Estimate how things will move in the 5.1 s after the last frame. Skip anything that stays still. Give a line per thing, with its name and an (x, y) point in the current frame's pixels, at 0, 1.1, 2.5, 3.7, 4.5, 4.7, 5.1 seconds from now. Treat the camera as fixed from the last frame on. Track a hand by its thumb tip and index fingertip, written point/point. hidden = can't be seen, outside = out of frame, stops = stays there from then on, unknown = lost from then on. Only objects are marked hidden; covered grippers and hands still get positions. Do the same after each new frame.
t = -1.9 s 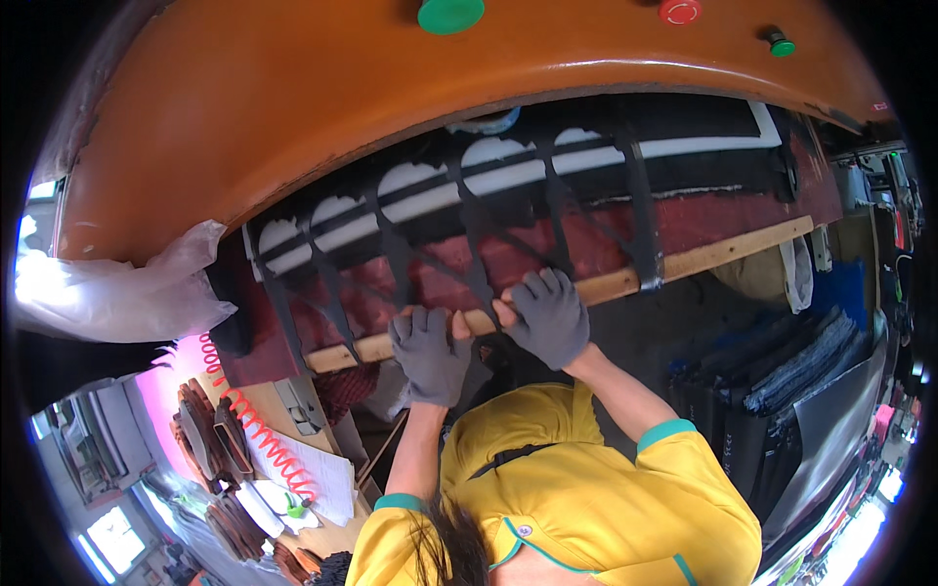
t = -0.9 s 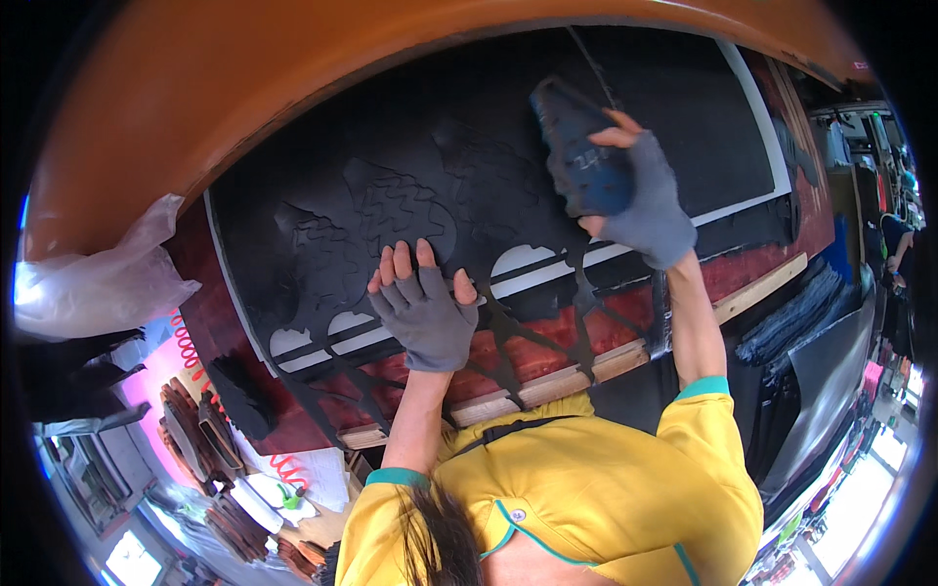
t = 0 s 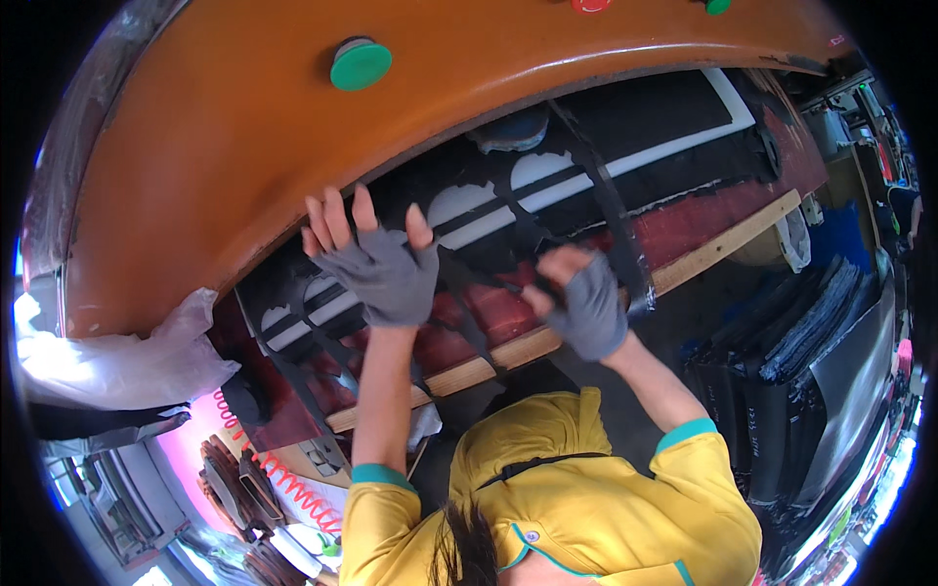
blue sole-shaped cutting die marked 240: (510, 132) hidden (599, 306) (477, 224) stops
red sliding board with wooden handle: (506, 305) (434, 266) (536, 409) stops
black rubber sheet with cutouts: (440, 176) (440, 176) (440, 176) (409, 314) (412, 326) (418, 297) (416, 309)
black rubber sole piece: (337, 410) (337, 410) (337, 410) (337, 410) (324, 272) hidden hidden
black rubber sole piece: hidden hidden (382, 400) (382, 400) (382, 400) (382, 394) (392, 257)
left hand: (411, 208)/(362, 186) (431, 311)/(419, 309) (531, 416)/(509, 370) (381, 457)/(378, 438) (433, 467)/(421, 447) (421, 456)/(415, 431) (500, 464)/(494, 443)
right hand: (530, 291)/(544, 262) (498, 262)/(520, 262) (625, 350)/(611, 242) (426, 376)/(387, 342) (328, 325)/(326, 311) (421, 436)/(394, 422) (396, 308)/(379, 266)

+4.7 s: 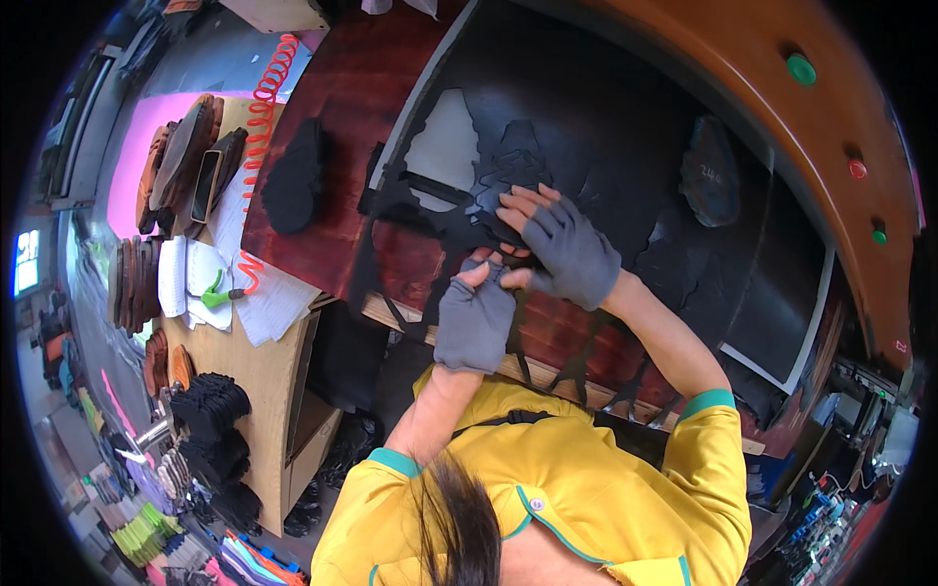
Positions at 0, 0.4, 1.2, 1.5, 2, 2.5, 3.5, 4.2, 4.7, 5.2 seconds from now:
blue sole-shaped cutting die marked 240: (709, 171) (709, 171) (709, 171) (709, 171) (709, 171) (709, 171) (709, 171) (709, 171) (725, 164) (679, 171)
black rubber sheet with cutouts: (594, 161) (585, 164) (599, 165) (589, 166) (596, 171) (586, 144) stops
black rubber sole piece: (513, 183) (683, 124) hidden hidden hidden hidden hidden hidden hidden hidden
bundle of black rubber sole pieces: hidden hidden hidden (631, 244) (674, 300) (803, 250) (636, 246) (302, 186) (311, 186) (311, 186)
left hand: (478, 268)/(488, 243) (548, 337)/(555, 315) (609, 353)/(615, 338) (611, 364)/(622, 344) (655, 384)/(659, 373) (673, 393)/(670, 359) (627, 276)/(633, 243) (274, 197)/(259, 194) (286, 182)/(263, 168) (437, 185)/(434, 143)
right hand: (508, 249)/(504, 213) (665, 146)/(677, 117) (671, 285)/(673, 253) (668, 269)/(680, 241) (686, 349)/(701, 317) (800, 260)/(797, 257) (700, 203)/(687, 205) (630, 172)/(644, 161) (696, 177)/(752, 179) (668, 211)/(705, 151)

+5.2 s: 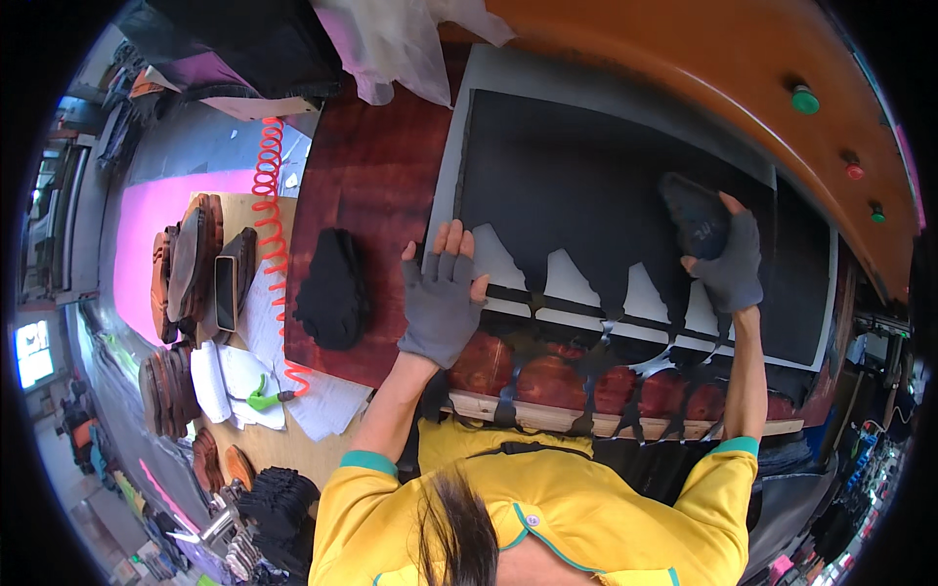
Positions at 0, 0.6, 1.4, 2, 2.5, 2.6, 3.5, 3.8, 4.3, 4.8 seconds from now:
blue sole-shaped cutting die marked 240: (696, 217) (525, 193) (524, 144) (558, 87) (558, 87) (558, 87) (558, 87) (522, 126) (620, 182) (607, 189)
red sliding board with wooden handle: (550, 378) (550, 378) (550, 378) (571, 272) (573, 235) (574, 233) (575, 271) (580, 317) stops
black rubber sheet with cutouts: (601, 205) (598, 228) (676, 123) stops
left hand: (476, 276)/(465, 235) (478, 274)/(478, 247) (491, 233)/(482, 207) (510, 197)/(495, 165) (553, 251)/(544, 239) (554, 252)/(543, 243) (545, 227)/(505, 190) (549, 250)/(474, 184) (545, 261)/(476, 204) (545, 251)/(528, 220)
right hand: (690, 255)/(717, 192) (562, 173)/(544, 120) (521, 231)/(555, 176) (620, 169)/(714, 150) (653, 217)/(701, 192) (601, 261)/(622, 235) (566, 255)/(589, 226) (489, 177)/(519, 111) (589, 222)/(630, 143) (577, 250)/(631, 210)

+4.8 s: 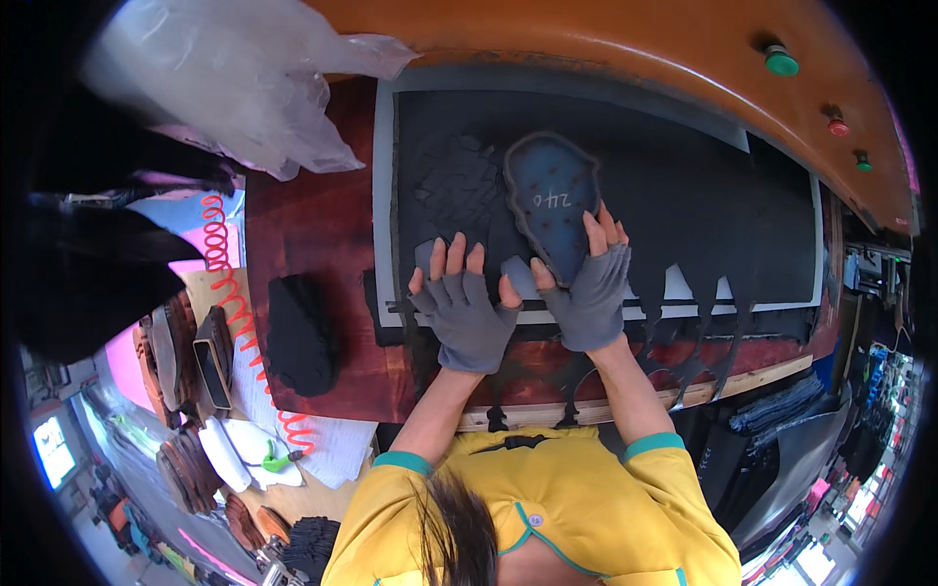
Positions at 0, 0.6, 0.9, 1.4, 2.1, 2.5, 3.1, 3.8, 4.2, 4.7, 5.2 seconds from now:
blue sole-shaped cutting die marked 240: (554, 198) (542, 97) (542, 97) (542, 97) (542, 97) (525, 147) (629, 187) (626, 135) (686, 108) stops
red sliding board with wooden handle: (539, 374) (600, 270) (585, 208) (588, 182) (582, 253) (579, 353) (579, 353) (595, 309) (614, 235) (598, 193) (610, 191)
left hand: (502, 273)/(477, 245) (496, 229)/(482, 201) (534, 253)/(521, 235) (527, 223)/(513, 216) (519, 269)/(508, 261) (481, 237)/(465, 210) (484, 267)/(467, 242) (485, 203)/(469, 179) (524, 213)/(513, 185) (548, 217)/(534, 197) (546, 209)/(531, 193)
right hand: (537, 262)/(587, 209) (560, 142)/(672, 94) (720, 39)/(808, 59) (563, 245)/(583, 222) (575, 292)/(593, 271) (513, 206)/(528, 124) (604, 238)/(644, 157) (601, 193)/(650, 141) (678, 106)/(769, 103) (615, 232)/(641, 194) (607, 222)/(626, 206)

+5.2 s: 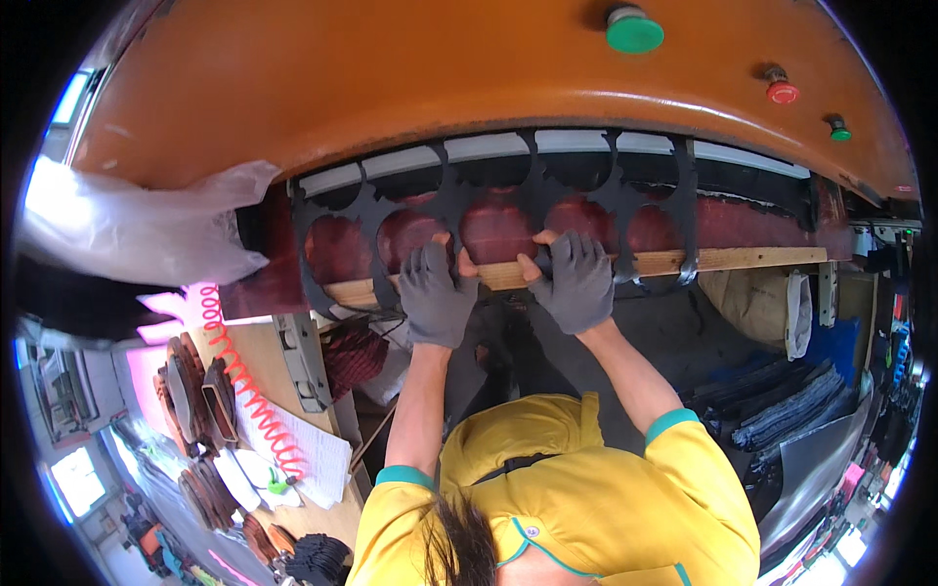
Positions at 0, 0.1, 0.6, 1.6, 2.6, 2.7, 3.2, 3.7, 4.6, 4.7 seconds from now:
blue sole-shaped cutting die marked 240: (488, 151) (488, 151) (488, 151) (600, 237) hidden hidden hidden (569, 140) (680, 246) (652, 239)
red sliding board with wooden handle: (520, 229) (517, 236) (519, 346) (525, 410) (563, 253) (552, 245) (564, 240) (564, 295) (574, 419) (574, 419)
left hand: (461, 257)/(443, 243) (461, 264)/(443, 251) (466, 277)/(439, 253) (472, 318)/(456, 294) (510, 275)/(496, 256) (506, 265)/(492, 251) (510, 259)/(496, 271) (520, 326)/(503, 340) (534, 349)/(511, 314) (534, 349)/(511, 313)
right hand: (526, 261)/(545, 241) (528, 265)/(547, 246) (522, 283)/(556, 237) (584, 286)/(635, 242) (527, 48)/outside (547, 184)/(605, 110) (563, 278)/(578, 269) (568, 336)/(584, 329) (662, 298)/(684, 200) (643, 288)/(660, 205)

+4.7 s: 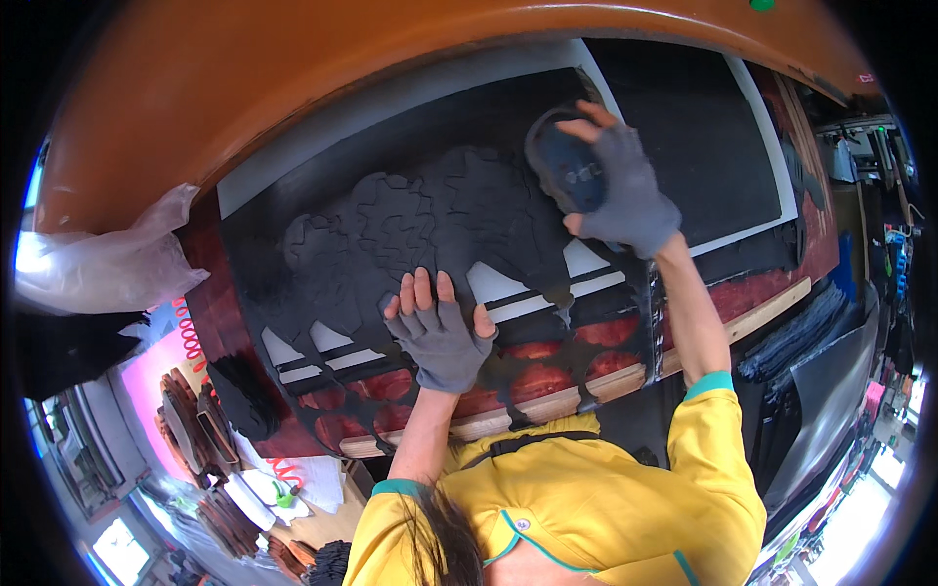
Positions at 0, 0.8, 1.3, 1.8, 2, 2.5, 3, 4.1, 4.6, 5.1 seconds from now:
blue sole-shaped cutting die marked 240: (569, 161) (542, 67) (542, 67) (542, 67) (542, 67) (542, 67) (542, 67) (602, 141) (617, 158) (617, 158)
red sliding board with wooden handle: (535, 374) (520, 279) (506, 196) (487, 198) (477, 192) (461, 233) (479, 384) stops
black rubber sheet with cutouts: (440, 220) (440, 220) (440, 220) (440, 220) (440, 220) (440, 220) (440, 220) (434, 291) (418, 275) (419, 303)
left hand: (477, 306)/(442, 273) (444, 192)/(401, 163) outside (448, 243)/(427, 224) (452, 238)/(439, 229) (477, 281)/(462, 278) (522, 278)/(479, 234) (485, 392)/(470, 367) (324, 401)/(316, 384) (352, 414)/(343, 395)
right hand: (576, 216)/(569, 124) (551, 142)/(595, 91) (502, 225)/(522, 219) (496, 217)/(518, 213) (495, 211)/(517, 206) (520, 250)/(538, 251) (572, 245)/(602, 194) (604, 180)/(603, 93) (524, 229)/(511, 204) (292, 223)/(297, 221)

